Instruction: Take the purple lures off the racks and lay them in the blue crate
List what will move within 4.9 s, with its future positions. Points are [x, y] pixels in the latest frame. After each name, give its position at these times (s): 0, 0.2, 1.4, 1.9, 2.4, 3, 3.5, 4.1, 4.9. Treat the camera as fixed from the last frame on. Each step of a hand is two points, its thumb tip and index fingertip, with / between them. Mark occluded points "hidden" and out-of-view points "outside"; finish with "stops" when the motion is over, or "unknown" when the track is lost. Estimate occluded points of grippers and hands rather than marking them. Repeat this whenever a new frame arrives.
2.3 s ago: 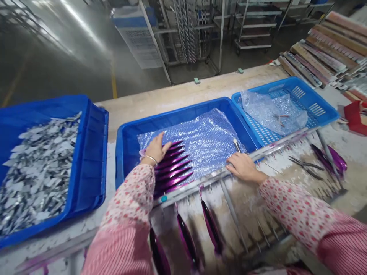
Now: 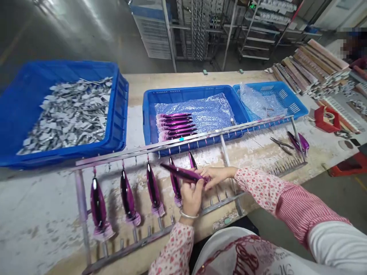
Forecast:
purple lure: [185, 174] [189, 134] [165, 146] [198, 117] [187, 170] [192, 154] [160, 136] [182, 136] [211, 110]
purple lure: [193, 163] [193, 163] [186, 170] [176, 220] [168, 188] [172, 158] [144, 135] [157, 135] [193, 104]
purple lure: [175, 182] [175, 182] [175, 182] [175, 182] [175, 182] [172, 173] [177, 175] [150, 231] [163, 103]
left hand: [200, 179]/[195, 171] [200, 172]/[185, 163] [199, 172]/[195, 171] [182, 206]/[188, 204] [186, 188]/[185, 190] [174, 174]/[171, 170] [182, 176]/[180, 177] [160, 215]/[159, 212] [176, 109]/[170, 104]
right hand: [204, 186]/[200, 181] [195, 159]/[199, 161] [187, 147]/[183, 138] [194, 143]/[190, 145] [195, 195]/[192, 197] [183, 188]/[188, 185] [170, 151]/[169, 146] [173, 156]/[175, 149] [192, 128]/[196, 132]

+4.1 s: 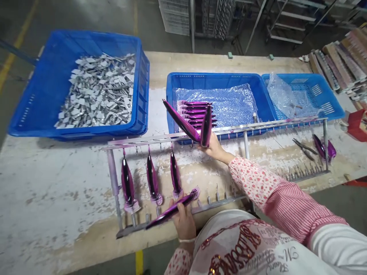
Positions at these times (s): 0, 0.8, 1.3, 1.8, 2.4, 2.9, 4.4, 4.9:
purple lure: [206, 127] [243, 102] [234, 93] [230, 93] [226, 93] [229, 94] [192, 92] [194, 92]
purple lure: [182, 122] [224, 93] [224, 88] [219, 90] [216, 87] [191, 96] [196, 94] [196, 94]
purple lure: [172, 210] [196, 85] [194, 98] [194, 100] [197, 97] stops
left hand: [182, 198]/[179, 195] [205, 97]/[198, 90] [188, 101]/[193, 97] [189, 100]/[192, 98] [218, 84]/[218, 85] [193, 98]/[195, 95] [193, 90]/[190, 89] [203, 99]/[201, 91]
right hand: [196, 146]/[197, 139] [221, 120]/[222, 124] [220, 108]/[222, 110] [217, 109]/[220, 111] [216, 106]/[215, 108] [217, 108]/[219, 108] [214, 124]/[212, 122] [216, 126]/[216, 126]

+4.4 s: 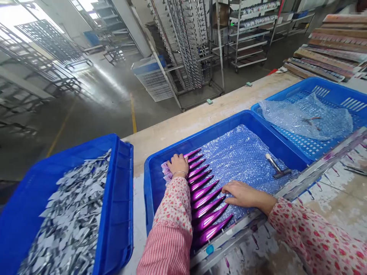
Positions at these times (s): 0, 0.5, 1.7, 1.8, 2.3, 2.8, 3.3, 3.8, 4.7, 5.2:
left hand: [186, 156]/[182, 156] [200, 162]/[195, 153] outside outside outside outside outside outside unknown
right hand: [226, 200]/[222, 194] [231, 201]/[230, 195] outside/[172, 261] outside/[172, 262] outside/[167, 264] outside outside outside unknown

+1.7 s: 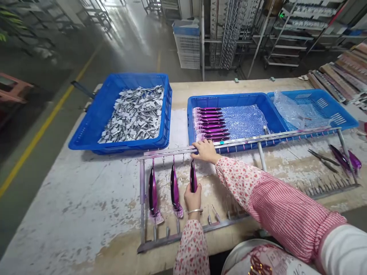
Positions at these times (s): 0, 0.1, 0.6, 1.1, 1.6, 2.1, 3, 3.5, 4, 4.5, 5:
purple lure: [193, 179] [193, 178] [187, 180] [179, 235] [176, 162] [169, 147] [168, 184] [176, 133] [171, 144] [169, 146] [171, 139]
purple lure: [174, 187] [174, 187] [174, 187] [174, 187] [174, 187] [163, 188] [148, 201] [165, 140] [160, 151] [157, 152] [158, 146]
purple lure: [153, 192] [153, 192] [153, 192] [153, 192] [153, 192] [153, 192] [153, 192] [155, 187] [153, 187] [151, 187] [124, 260]
left hand: [199, 184]/[196, 182] [199, 184]/[197, 182] [195, 185]/[194, 183] [183, 224]/[187, 217] [180, 193]/[165, 184] [176, 189]/[173, 188] [164, 201]/[164, 193] [163, 193]/[158, 189] [162, 192]/[157, 190] [160, 191]/[157, 191] [127, 241]/[136, 232]
right hand: [191, 154]/[193, 146] [190, 154]/[193, 146] [191, 156]/[191, 146] [192, 161]/[192, 147] [187, 184]/[190, 185] [184, 159]/[182, 154] [175, 214]/[172, 212] [177, 153]/[180, 154] [176, 163]/[177, 157] [176, 164]/[177, 158] [175, 161]/[176, 155]

